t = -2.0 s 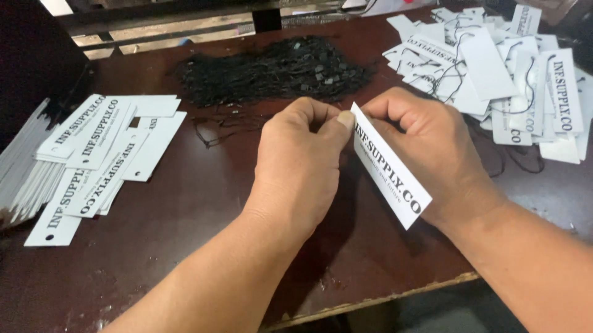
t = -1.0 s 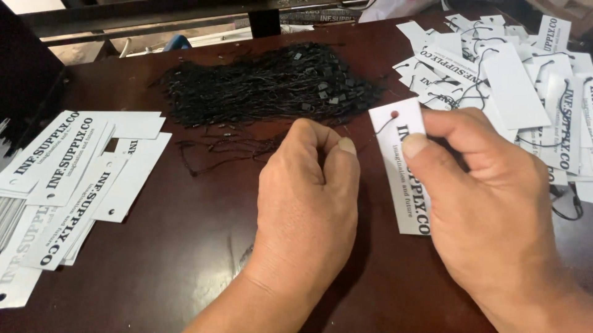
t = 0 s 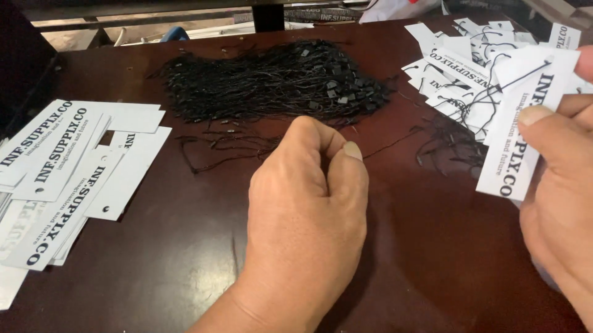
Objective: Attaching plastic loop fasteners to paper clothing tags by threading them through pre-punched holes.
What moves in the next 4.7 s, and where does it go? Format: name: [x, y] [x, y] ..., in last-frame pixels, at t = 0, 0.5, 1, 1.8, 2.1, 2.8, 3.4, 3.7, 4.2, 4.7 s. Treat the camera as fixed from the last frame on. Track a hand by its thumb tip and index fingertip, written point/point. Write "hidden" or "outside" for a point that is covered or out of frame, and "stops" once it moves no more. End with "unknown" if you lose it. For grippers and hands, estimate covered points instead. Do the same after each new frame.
white printed clothing tag: [525, 125] [550, 112] [531, 103] [525, 117] stops
black string loop fastener: [445, 116] [457, 124] [477, 108] [495, 112] stops
left hand: [343, 150]/[341, 172] [355, 184]/[345, 195] [357, 190]/[346, 206] [351, 189]/[344, 200] [329, 173]/[327, 194] [320, 168]/[312, 179] [320, 172]/[314, 182] stops
right hand: [535, 118]/[566, 78] [561, 104]/[569, 97] [537, 106]/[560, 74] [536, 118]/[574, 61] [441, 135]/[419, 121] [356, 160]/[353, 134] [348, 152]/[355, 121] [350, 153]/[366, 122] [379, 143]/[385, 125] [406, 121]/[392, 107]

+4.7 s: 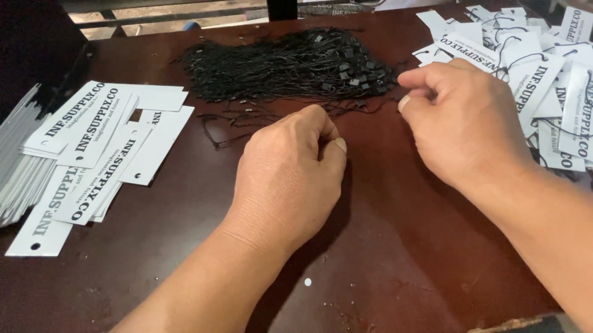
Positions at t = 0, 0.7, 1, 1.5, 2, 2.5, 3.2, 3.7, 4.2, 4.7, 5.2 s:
black string loop fastener: hidden [372, 117] [380, 100] [378, 96] [418, 84] [425, 85] [367, 132] [345, 154] [346, 154] [364, 148] [356, 147]
left hand: [331, 143]/[326, 157] [331, 145]/[325, 156] [334, 142]/[332, 126] [327, 131]/[333, 126] [299, 119]/[308, 119] [296, 129]/[307, 122] [313, 129]/[320, 130] [337, 140]/[328, 56] [341, 143]/[345, 68] [357, 140]/[350, 155] [344, 135]/[341, 164]
right hand: [413, 100]/[399, 88] [409, 102]/[411, 118] [409, 96]/[415, 94] [421, 92]/[413, 87] [490, 65]/[491, 52] [503, 67]/[503, 51] [416, 119]/[396, 120] [351, 159]/[338, 125] [347, 165]/[343, 166] [368, 129]/[371, 137] [350, 151]/[355, 141]

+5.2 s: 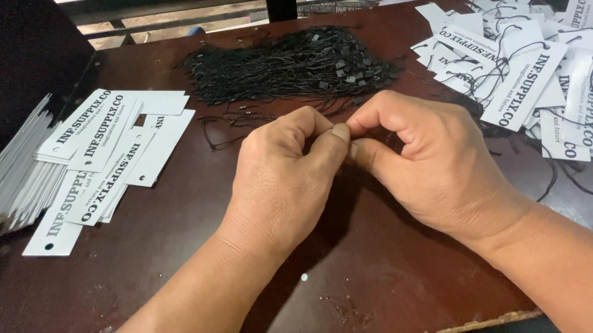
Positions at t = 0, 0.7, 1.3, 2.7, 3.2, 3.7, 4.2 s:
white printed clothing tag: [160, 148] [160, 148] [160, 148] [234, 108] [342, 133] [356, 120] [336, 151]
black string loop fastener: [350, 143] [370, 152] stops
left hand: [337, 132]/[336, 161] [243, 114]/[249, 124] [178, 181]/[138, 176] [194, 140]/[210, 126] [286, 126]/[305, 98] [332, 93]/[328, 88] [325, 92]/[326, 87]
right hand: [345, 148]/[349, 138] [367, 115]/[366, 130] [371, 120]/[368, 134] [368, 116]/[366, 130] [370, 111]/[364, 118] [374, 107]/[378, 118] [380, 101]/[378, 118]

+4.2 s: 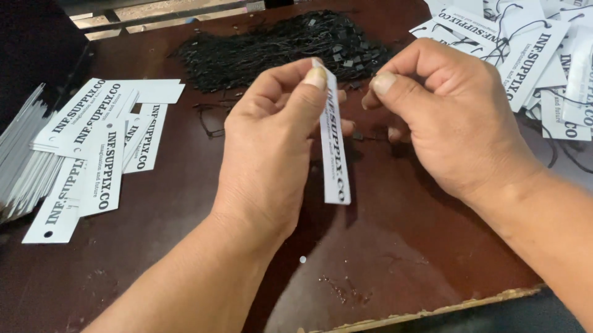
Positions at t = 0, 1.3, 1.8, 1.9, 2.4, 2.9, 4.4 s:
white printed clothing tag: [334, 134] [341, 155] [341, 155] [339, 154] [339, 157] [335, 156] [391, 164]
black string loop fastener: [369, 137] [360, 105] [362, 103] [360, 104] [361, 104] [357, 109] hidden
left hand: [321, 73]/[323, 69] [349, 95]/[363, 118] [344, 98]/[360, 106] [341, 93]/[360, 105] [348, 97]/[364, 116] [340, 90]/[358, 107] [348, 112]/[348, 123]
right hand: [378, 83]/[376, 100] [366, 100]/[370, 105] [360, 98]/[371, 99] [361, 101]/[369, 102] [359, 97]/[370, 101] [353, 108]/[362, 109] [347, 110]/[352, 120]

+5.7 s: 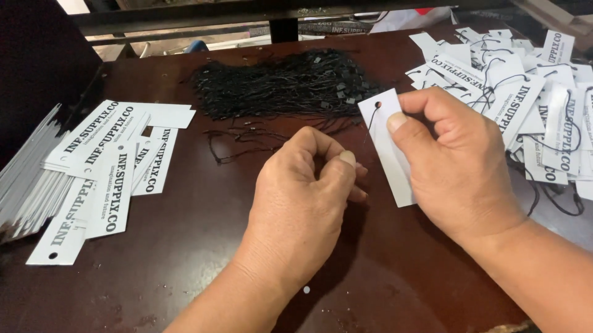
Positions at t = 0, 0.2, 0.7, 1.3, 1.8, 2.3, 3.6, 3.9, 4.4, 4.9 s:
white printed clothing tag: [393, 148] [409, 135] [434, 119] [567, 111] outside hidden hidden hidden hidden hidden
black string loop fastener: [365, 137] [380, 131] [406, 114] [521, 116] [553, 164] hidden hidden hidden hidden hidden
black string loop fastener: hidden hidden hidden hidden hidden hidden [340, 129] [351, 132] [367, 127] [363, 118]
left hand: [345, 159]/[347, 171] [348, 162]/[349, 175] [356, 171]/[351, 187] [364, 174]/[357, 193] [346, 155]/[346, 171] [316, 152]/[321, 163] [334, 164]/[332, 178] [333, 159]/[336, 172] [350, 150]/[359, 122] [329, 122]/[334, 130]
right hand: [399, 119]/[386, 118] [415, 107]/[412, 97] [439, 105]/[460, 57] [510, 142]/[509, 116] [551, 160]/[588, 122] unknown

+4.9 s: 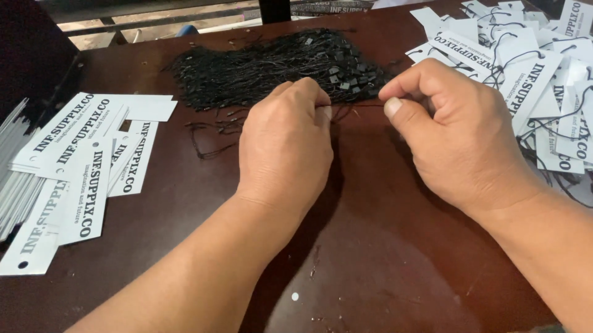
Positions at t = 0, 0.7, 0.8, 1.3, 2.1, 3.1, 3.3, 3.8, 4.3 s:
black string loop fastener: [357, 105] [349, 124] [352, 115] [360, 111] [353, 134] [359, 123] stops
white printed clothing tag: [84, 141] [84, 141] [84, 141] [84, 141] [84, 141] [84, 141] [84, 141] [84, 141] [90, 127]
left hand: [320, 110]/[325, 119] [322, 109]/[324, 109] [333, 114]/[335, 117] [325, 115]/[333, 117] [344, 133]/[352, 88] [270, 108]/[263, 92] [186, 118]/[191, 110] [96, 149]/[70, 143] [116, 176]/[71, 156]
right hand: [399, 105]/[389, 105] [413, 101]/[398, 78] [369, 128]/[361, 94] [391, 106]/[378, 119] [366, 134]/[356, 122] [368, 129]/[370, 134] stops

